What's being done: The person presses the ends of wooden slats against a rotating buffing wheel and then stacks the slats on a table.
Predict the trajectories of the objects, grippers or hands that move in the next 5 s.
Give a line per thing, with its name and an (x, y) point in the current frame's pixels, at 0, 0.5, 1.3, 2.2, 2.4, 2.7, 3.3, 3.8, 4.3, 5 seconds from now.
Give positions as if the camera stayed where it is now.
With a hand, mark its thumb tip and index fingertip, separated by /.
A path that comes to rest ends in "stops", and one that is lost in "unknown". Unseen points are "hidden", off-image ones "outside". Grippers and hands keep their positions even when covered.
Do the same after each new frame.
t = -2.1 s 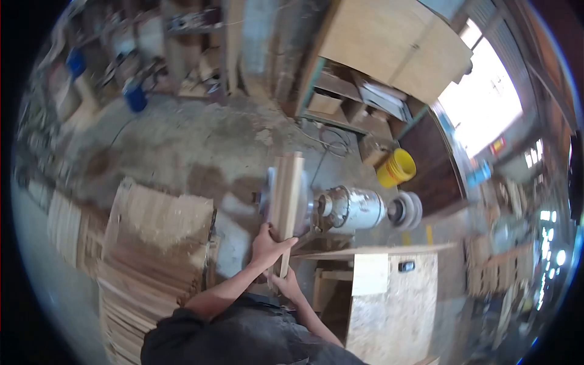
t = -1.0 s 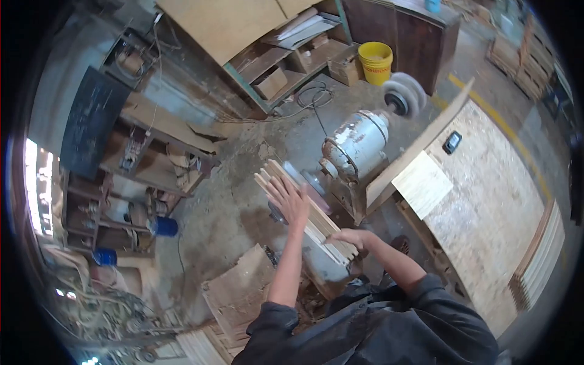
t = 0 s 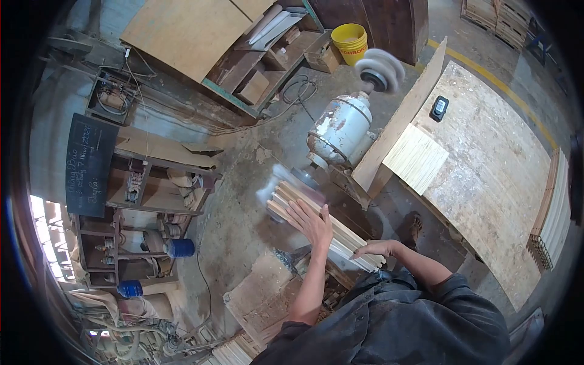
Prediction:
bundle of wooden slats: (324, 228) (305, 211) (314, 221) (309, 225) (309, 225) (306, 224) (302, 215) (311, 225) (300, 214) (311, 229)
left hand: (325, 207)/(297, 201) (297, 184)/(276, 177) (316, 230)/(313, 226) (318, 233)/(318, 228) (318, 231)/(317, 227) (315, 230)/(291, 225) (303, 193)/(275, 186) (302, 191)/(272, 186) (284, 184)/(258, 182) (300, 198)/(274, 191)
right hand: (354, 258)/(352, 257) (333, 224)/(326, 231) (348, 246)/(340, 254) (335, 247)/(337, 254) (333, 255)/(333, 258) (332, 249)/(330, 261) (327, 237)/(327, 249) (337, 246)/(334, 257) (324, 237)/(331, 235) (337, 253)/(340, 257)

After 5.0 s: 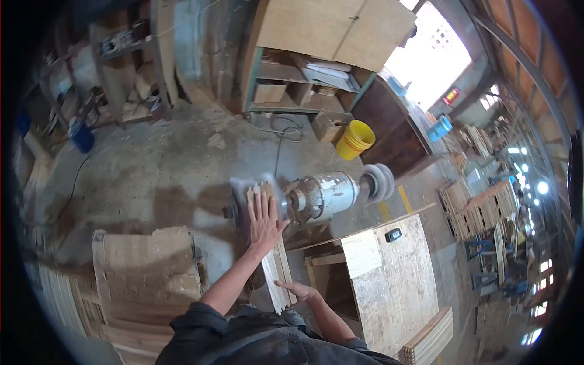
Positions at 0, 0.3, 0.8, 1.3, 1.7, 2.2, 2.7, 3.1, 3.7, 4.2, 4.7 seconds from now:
bundle of wooden slats: (271, 250) (281, 232) (304, 270) (392, 329) (426, 329) (423, 329) (422, 332) (420, 335) (427, 350) (441, 329) (442, 332)
left hand: (288, 220)/(271, 197) (285, 196)/(271, 174) (294, 228)/(280, 207) (364, 297)/(358, 287) (422, 281)/(420, 286) (415, 284)/(410, 286) (415, 282)/(410, 283) (415, 287)/(411, 285) (405, 340)/(417, 338) (439, 320)/(434, 320) (441, 323)/(435, 325)
right hand: (276, 283)/(269, 288) (276, 260)/(267, 267) (291, 289)/(281, 294) (380, 346)/(369, 337) (392, 351)/(407, 348) (402, 356)/(404, 361) (401, 363)/outside (398, 364)/outside outside stops

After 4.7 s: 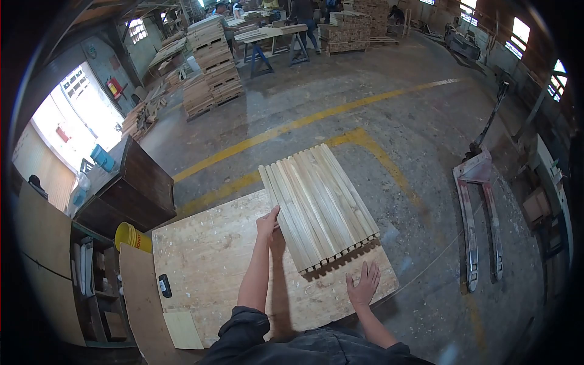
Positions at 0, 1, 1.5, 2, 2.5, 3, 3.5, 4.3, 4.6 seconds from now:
bundle of wooden slats: (282, 221) (270, 244) hidden hidden hidden hidden hidden hidden hidden
left hand: (277, 206)/(281, 214) (256, 315)/(265, 316) outside unknown
right hand: (348, 276)/(367, 263) (306, 356)/(299, 348) unknown

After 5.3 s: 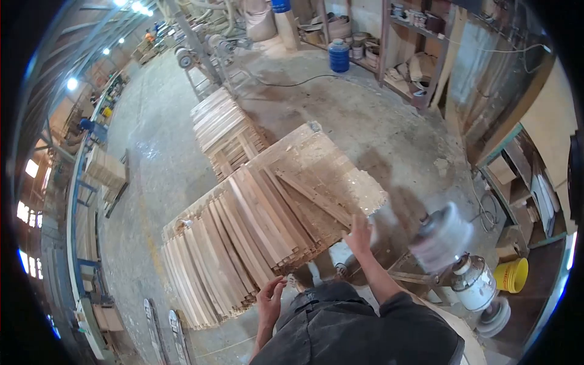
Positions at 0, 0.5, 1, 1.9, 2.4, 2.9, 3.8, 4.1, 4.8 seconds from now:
left hand: (282, 284)/(284, 278) (277, 291)/(278, 284) (270, 287)/(272, 281) (274, 280)/(276, 274) stops
right hand: (352, 228)/(357, 220) (330, 234)/(335, 223) (339, 243)/(345, 241) (351, 242)/(357, 245) (314, 252)/(319, 247) (329, 238)/(333, 232) (345, 243)/(343, 247) (345, 240)/(345, 241) (335, 232)/(351, 207)

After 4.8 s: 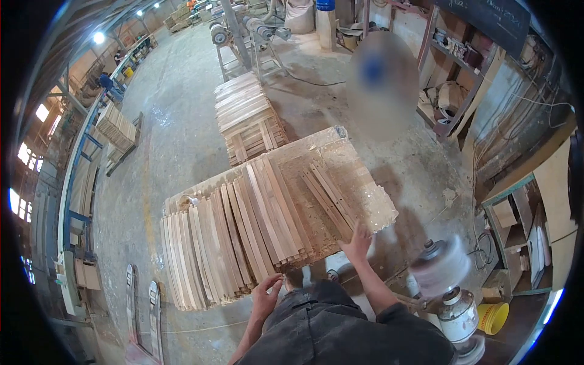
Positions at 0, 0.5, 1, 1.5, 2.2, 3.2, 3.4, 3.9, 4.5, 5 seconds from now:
bundle of wooden slats: (334, 201) (341, 209) (460, 270) (450, 273) (420, 308) (439, 300) (430, 296) (442, 278) (438, 280) (416, 290)
left hand: (280, 282)/(280, 276) (271, 287)/(272, 280) (247, 281)/(253, 276) (254, 285)/(260, 281) (422, 302)/(423, 313) (419, 311)/(435, 333) (412, 299)/(425, 322) (442, 301)/(459, 282) (439, 305)/(453, 286) (417, 320)/(433, 300)
right hand: (344, 241)/(365, 220) (345, 243)/(359, 224) (440, 280)/(447, 281) (434, 281)/(440, 283) (385, 344)/(403, 341) (412, 341)/(407, 331) (409, 326)/(394, 313) (418, 303)/(410, 299) (413, 308)/(403, 303) (385, 315)/(376, 310)

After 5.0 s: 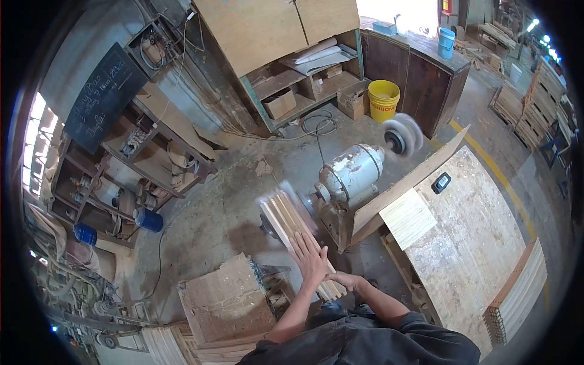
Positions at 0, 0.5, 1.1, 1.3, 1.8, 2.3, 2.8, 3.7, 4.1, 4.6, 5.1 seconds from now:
bundle of wooden slats: (301, 245) (293, 232) (307, 253) (300, 240) (295, 238) (287, 226) (293, 235) (295, 238) (301, 244) (295, 233) (302, 239)
left hand: (326, 247)/(303, 234) (306, 216)/(285, 200) (300, 203)/(280, 190) (300, 205)/(281, 193) (309, 234)/(292, 222) (307, 215)/(282, 206) (312, 225)/(286, 215) (307, 216)/(284, 204) (315, 224)/(290, 212) (309, 218)/(284, 205) (316, 229)/(292, 215)
right hand: (322, 278)/(321, 283) (311, 258)/(297, 268) (325, 280)/(313, 291) (313, 270)/(318, 276) (315, 271)/(317, 277) (312, 248)/(304, 260) (323, 252)/(312, 266) (320, 259)/(305, 274) (328, 268)/(314, 282) (315, 261)/(309, 272) (321, 274)/(320, 276)

